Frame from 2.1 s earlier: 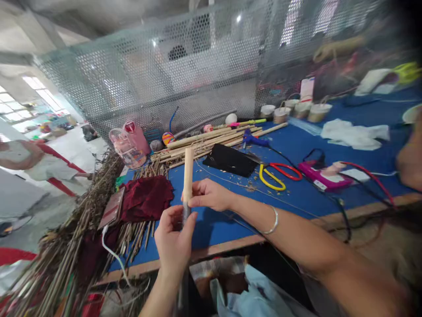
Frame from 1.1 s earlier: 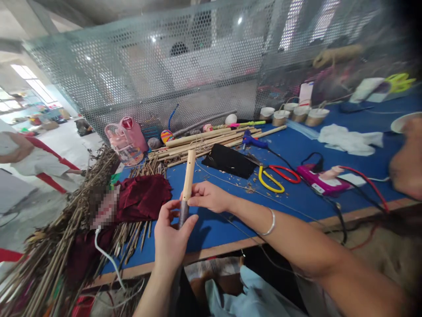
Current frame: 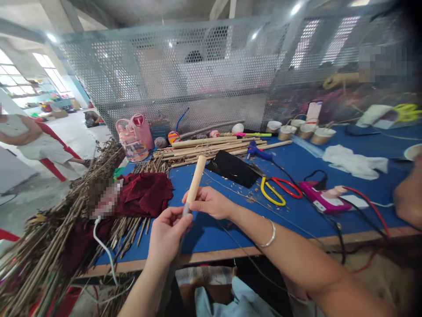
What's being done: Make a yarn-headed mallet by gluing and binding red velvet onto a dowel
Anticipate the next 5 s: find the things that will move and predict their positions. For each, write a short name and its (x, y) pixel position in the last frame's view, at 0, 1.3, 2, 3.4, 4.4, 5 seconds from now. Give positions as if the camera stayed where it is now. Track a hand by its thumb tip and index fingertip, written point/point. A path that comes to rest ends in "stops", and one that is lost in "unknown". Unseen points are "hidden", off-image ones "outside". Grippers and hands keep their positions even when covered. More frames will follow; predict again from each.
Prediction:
left hand: (193, 214)/(187, 212) (191, 215)/(187, 210) (192, 219)/(181, 206) (188, 217)/(185, 214) (188, 218)/(190, 223) (185, 217)/(181, 216)
right hand: (190, 207)/(185, 203) (192, 207)/(189, 204) (189, 210)/(184, 206) (186, 216)/(187, 211) (186, 218)/(185, 211) (189, 214)/(183, 211)

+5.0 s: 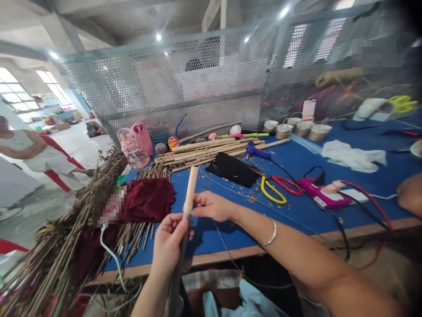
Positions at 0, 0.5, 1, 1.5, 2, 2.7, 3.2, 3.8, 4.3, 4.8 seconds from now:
wooden dowel partly wrapped in gray yarn: (185, 229) (183, 228) (181, 231) (182, 230) (185, 229) (188, 228) (189, 226) (187, 250) (178, 260) (186, 240)
left hand: (187, 219)/(184, 218) (185, 218)/(180, 215) (192, 225)/(179, 219) (191, 225)/(180, 216) (190, 221)/(191, 222) (202, 177)/(203, 170) (196, 175)/(191, 164) (201, 206)/(195, 192) (191, 210)/(184, 189) (198, 234)/(195, 232)
right hand: (190, 215)/(185, 213) (189, 218)/(177, 214) (188, 216)/(182, 215) (187, 221)/(181, 217) (190, 218)/(187, 213) (189, 225)/(187, 218) (191, 228)/(188, 220) (181, 276)/(185, 259) (175, 272)/(180, 262) (190, 231)/(191, 228)

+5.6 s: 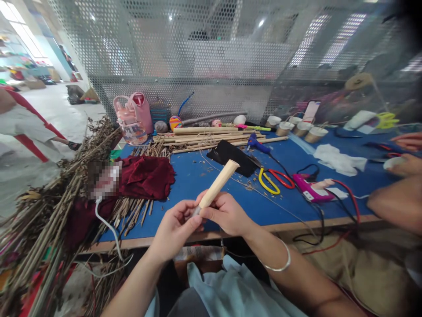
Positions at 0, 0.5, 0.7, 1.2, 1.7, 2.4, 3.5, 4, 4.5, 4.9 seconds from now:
wooden dowel partly wrapped in gray yarn: (194, 217) (193, 218) (194, 215) (190, 194) (196, 193) (195, 195) (193, 196) (193, 197) (193, 203) (193, 205)
left hand: (204, 219)/(201, 209) (207, 216)/(199, 205) (204, 213)/(198, 206) (200, 189)/(190, 188) (205, 187)/(196, 187) (206, 191)/(195, 187) (199, 189)/(191, 183) (200, 193)/(186, 184) (201, 191)/(188, 178) (200, 191)/(182, 176)
right hand: (199, 212)/(195, 208) (201, 208)/(199, 204) (200, 206)/(200, 199) (198, 183)/(194, 181) (205, 182)/(199, 181) (202, 184)/(198, 183) (202, 183)/(191, 178) (202, 183)/(195, 181) stops

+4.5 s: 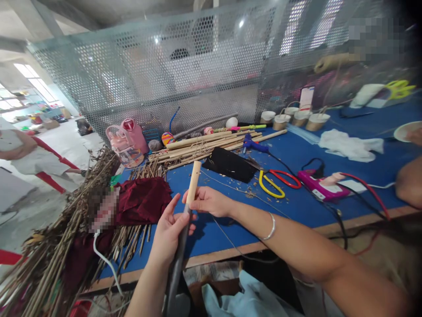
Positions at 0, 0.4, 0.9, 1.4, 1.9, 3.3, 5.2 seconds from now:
wooden dowel partly wrapped in gray yarn: (185, 227) (184, 229) (184, 229) (183, 228) (181, 225) (182, 227) (176, 220)
left hand: (191, 212)/(181, 197) (190, 213)/(175, 196) (188, 213)/(177, 197) (193, 217)/(177, 200) (188, 214)/(181, 207) (190, 221)/(180, 213) unknown
right hand: (189, 206)/(185, 203) (188, 207)/(187, 204) (188, 206)/(187, 203) (188, 207)/(188, 203) (187, 207)/(185, 202) (187, 213)/(180, 208) (195, 219)/(178, 202)

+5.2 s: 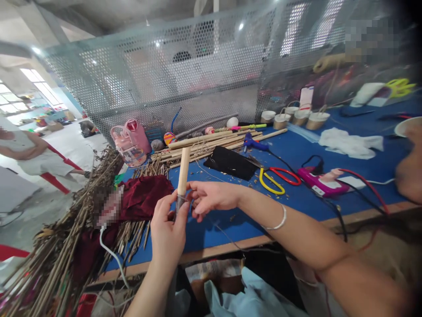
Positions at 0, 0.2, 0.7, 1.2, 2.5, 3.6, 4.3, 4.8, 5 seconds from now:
wooden dowel partly wrapped in gray yarn: (179, 213) (181, 209) (184, 213) (186, 214) (188, 215) (186, 220) stops
right hand: (198, 211)/(181, 196) (193, 201)/(189, 194) (193, 192)/(196, 195) (192, 195)/(195, 195) (194, 195)/(196, 195) (192, 198)/(189, 195) (190, 200)/(184, 193) stops

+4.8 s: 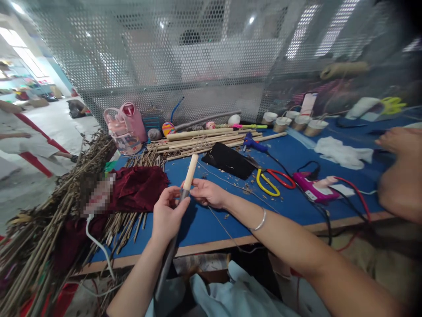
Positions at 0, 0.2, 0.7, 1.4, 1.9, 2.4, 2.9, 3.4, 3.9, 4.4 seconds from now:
wooden dowel partly wrapped in gray yarn: (179, 215) (179, 214) (182, 218) (180, 222) (181, 221) (183, 223) (184, 223) (181, 223) (182, 223) (184, 222)
left hand: (188, 198)/(183, 192) (188, 203)/(185, 191) (188, 200)/(191, 199) (188, 199)/(185, 199) (193, 201)/(188, 199) (190, 196)/(192, 213) (205, 207)/(191, 211) (193, 205)/(183, 193) (192, 204)/(183, 197) (194, 208)/(187, 203)
right hand: (189, 193)/(183, 187) (190, 193)/(182, 187) (192, 192)/(184, 189) (190, 192)/(185, 189) (191, 193)/(186, 191) (191, 194)/(187, 193) (192, 196)/(186, 194) (190, 203)/(185, 193) (190, 199)/(182, 191) (191, 203)/(184, 195)

